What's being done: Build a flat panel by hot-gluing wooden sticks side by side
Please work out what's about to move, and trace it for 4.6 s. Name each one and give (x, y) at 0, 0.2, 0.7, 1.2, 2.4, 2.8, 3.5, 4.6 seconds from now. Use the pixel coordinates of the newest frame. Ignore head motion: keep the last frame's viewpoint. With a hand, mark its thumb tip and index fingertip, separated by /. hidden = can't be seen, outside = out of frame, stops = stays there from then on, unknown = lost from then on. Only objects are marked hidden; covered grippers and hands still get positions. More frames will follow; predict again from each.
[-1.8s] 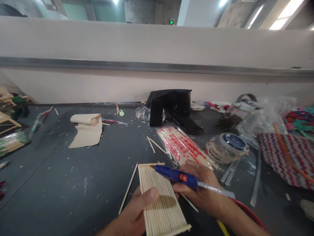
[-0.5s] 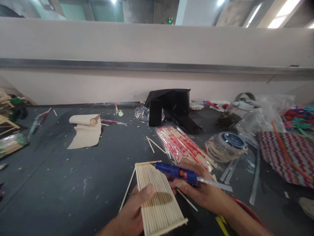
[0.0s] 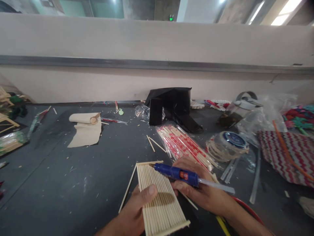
right hand: (174, 182)/(176, 183) (173, 183)/(179, 187) (173, 183)/(179, 185) (171, 181)/(181, 185) (170, 180)/(182, 185) (171, 180)/(184, 182) stops

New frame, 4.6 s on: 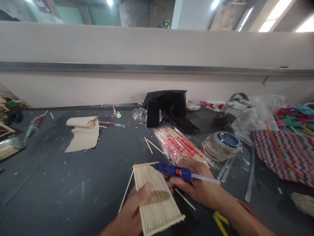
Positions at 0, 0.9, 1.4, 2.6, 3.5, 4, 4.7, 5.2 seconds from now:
wooden stick panel: (156, 198) (154, 197) (154, 197) (152, 196) (151, 194) (149, 194) (146, 195) (145, 194)
blue hot glue gun: (174, 172) (175, 170) (175, 170) (175, 169) (175, 167) (186, 162) (213, 153) (244, 130)
left hand: (149, 184)/(164, 183) (147, 181)/(162, 178) (147, 180)/(161, 177) (145, 180)/(160, 177) (144, 178)/(159, 175) (136, 174)/(159, 172) (137, 188)/(160, 174) (132, 170)/(162, 171)
right hand: (170, 177)/(180, 182) (170, 175)/(180, 178) (171, 174)/(180, 176) (171, 173)/(180, 174) (172, 172)/(180, 171) (185, 168)/(182, 168) (205, 159)/(198, 153) (234, 133)/(243, 134)

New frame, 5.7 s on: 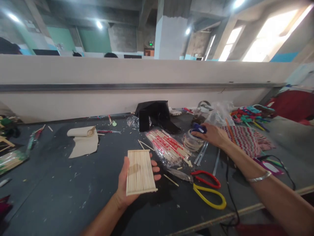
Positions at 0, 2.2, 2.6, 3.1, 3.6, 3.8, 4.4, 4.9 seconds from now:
wooden stick panel: (140, 172) (139, 165) (136, 159) (134, 151) (147, 163) (148, 164) (150, 166) (154, 155)
blue hot glue gun: (199, 128) (203, 134) stops
scissors with red and yellow handles: (194, 182) (196, 186) (171, 154) (163, 151) (165, 151) (166, 151) (166, 149) (175, 144)
left hand: (129, 157)/(152, 156) (138, 158)/(143, 155) (137, 154)/(139, 151) (135, 146)/(135, 143) (148, 156)/(150, 152) (149, 156)/(152, 153) (151, 158)/(153, 154) (140, 150)/(149, 152)
right hand: (193, 132)/(200, 129) (202, 190)/(196, 175) (167, 157)/(164, 148) (159, 151)/(157, 148) (156, 156)/(159, 148) (157, 154)/(160, 147) (157, 156)/(160, 148) (163, 150)/(167, 138)

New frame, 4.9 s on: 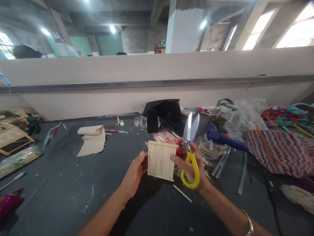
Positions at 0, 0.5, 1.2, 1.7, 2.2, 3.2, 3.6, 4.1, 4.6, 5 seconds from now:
wooden stick panel: (161, 161) (153, 165) (146, 160) (153, 172) (158, 177) (153, 170) (141, 158) (140, 157) (135, 157) (137, 158)
scissors with red and yellow handles: (188, 151) (185, 152) (182, 155) (173, 163) (172, 166) (173, 164) (172, 157) (160, 177) (156, 175) (175, 189)
left hand: (145, 153)/(156, 156) (147, 154)/(162, 177) (145, 156)/(149, 153) (153, 166)/(157, 162) (159, 173)/(162, 165) (148, 160)/(152, 155) (139, 151)/(140, 147) (138, 151)/(138, 146) (132, 153)/(132, 148) (133, 154)/(131, 147)

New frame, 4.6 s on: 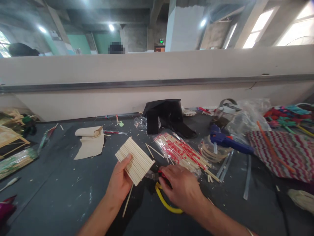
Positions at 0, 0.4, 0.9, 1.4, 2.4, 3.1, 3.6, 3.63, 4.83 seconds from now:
wooden stick panel: (135, 161) (137, 163) (143, 164) (155, 178) (159, 179) (160, 181) (154, 191) (154, 191) (160, 192)
scissors with red and yellow handles: (158, 180) (182, 213) stops
left hand: (133, 157)/(132, 151) (134, 159)/(131, 151) (145, 168)/(143, 154) (152, 178)/(154, 163) (145, 163)/(152, 164) (139, 161)/(140, 171) (123, 154)/(123, 159) (123, 154)/(123, 159) (157, 184)/(165, 181)
right hand: (163, 178)/(160, 171) (155, 187)/(155, 177) (164, 171)/(161, 168) (170, 164)/(166, 155) (169, 164)/(166, 153) (168, 164)/(166, 155) (161, 176)/(159, 163) (161, 176)/(159, 163) (162, 182)/(160, 183)

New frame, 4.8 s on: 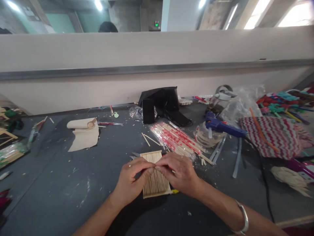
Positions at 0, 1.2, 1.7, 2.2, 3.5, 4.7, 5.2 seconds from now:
wooden stick panel: (155, 177) (155, 177) (155, 177) (155, 177) (152, 177) (145, 162) (133, 159)
left hand: (152, 169)/(160, 166) outside unknown

